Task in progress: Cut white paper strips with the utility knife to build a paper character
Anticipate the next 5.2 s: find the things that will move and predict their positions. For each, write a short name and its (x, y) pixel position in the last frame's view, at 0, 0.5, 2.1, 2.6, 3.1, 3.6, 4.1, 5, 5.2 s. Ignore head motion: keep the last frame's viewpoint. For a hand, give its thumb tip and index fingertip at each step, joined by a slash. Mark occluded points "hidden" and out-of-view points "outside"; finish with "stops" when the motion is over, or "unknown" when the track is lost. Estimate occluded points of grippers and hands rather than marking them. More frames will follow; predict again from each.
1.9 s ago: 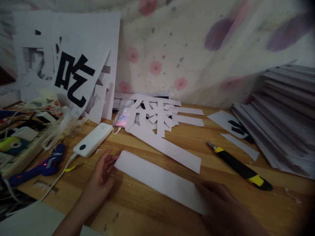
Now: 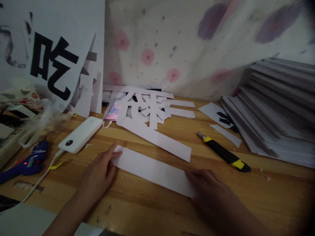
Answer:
yellow and black utility knife: (224, 153) (224, 153) (224, 153) (224, 153) (224, 153) (219, 150) (149, 144) (126, 145) (126, 147)
stacked white paper strips: (153, 170) (153, 171) (157, 173) (160, 171) (157, 169) (152, 169) stops
left hand: (113, 162)/(117, 143) (148, 171)/(126, 147) (161, 174)/(143, 156) (159, 174)/(141, 155) (160, 172)/(142, 153) (158, 176)/(140, 157) (158, 175)/(138, 158) (156, 176)/(138, 157) (154, 176)/(137, 157)
right hand: (199, 195)/(185, 175) (200, 195)/(184, 175) (198, 183)/(191, 183) (213, 175)/(204, 166) unknown

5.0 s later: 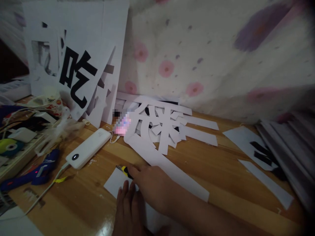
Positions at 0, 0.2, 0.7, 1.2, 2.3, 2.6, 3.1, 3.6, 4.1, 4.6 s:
yellow and black utility knife: (128, 172) (128, 174) (137, 180) (147, 185) (167, 198) (143, 180) (129, 170) (137, 179) (152, 190) (158, 196)
left hand: (159, 217)/(140, 188) (157, 216)/(140, 188) (150, 217)/(138, 186) (157, 216)/(140, 188) (158, 218)/(140, 190) (153, 219)/(139, 187) (151, 221)/(137, 187) (155, 216)/(139, 185) stops
right hand: (141, 182)/(128, 171) (143, 184)/(129, 169) (155, 211)/(134, 177) (163, 209)/(144, 182) (188, 218)/(164, 191) (159, 202)/(144, 176) (140, 185)/(130, 169) (155, 210)/(138, 175) (176, 210)/(151, 184) (174, 220)/(155, 191)

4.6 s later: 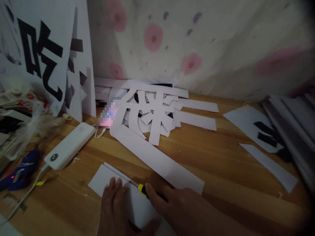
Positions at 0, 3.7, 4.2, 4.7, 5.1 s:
yellow and black utility knife: (147, 191) hidden hidden outside (208, 232)
left hand: (147, 211)/(126, 186) (142, 212)/(124, 183) (151, 211)/(125, 181) (153, 212)/(125, 180) (153, 214)/(131, 187)

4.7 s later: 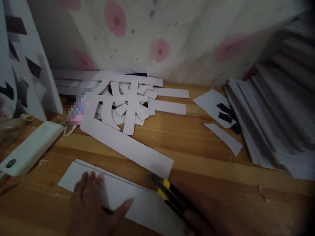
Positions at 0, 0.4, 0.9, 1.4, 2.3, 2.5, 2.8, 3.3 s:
yellow and black utility knife: (176, 202) (170, 199) (167, 199) (174, 205) (174, 207) (173, 209) stops
left hand: (127, 196)/(99, 173) (127, 197)/(105, 178) (148, 212)/(119, 185) (151, 208)/(119, 186) (152, 207)/(121, 186) (151, 208)/(121, 187) (151, 207)/(121, 188) (150, 205)/(122, 187)
right hand: (189, 207)/(170, 178) (179, 202)/(162, 178) (168, 203)/(155, 180) (171, 201)/(158, 178) (170, 202)/(160, 176) (170, 202)/(160, 176) (168, 203)/(160, 177) (167, 203)/(160, 177)

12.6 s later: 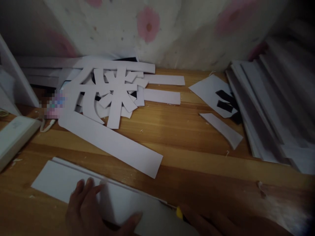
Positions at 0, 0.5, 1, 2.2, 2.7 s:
yellow and black utility knife: hidden hidden (157, 201) (54, 163) (45, 164)

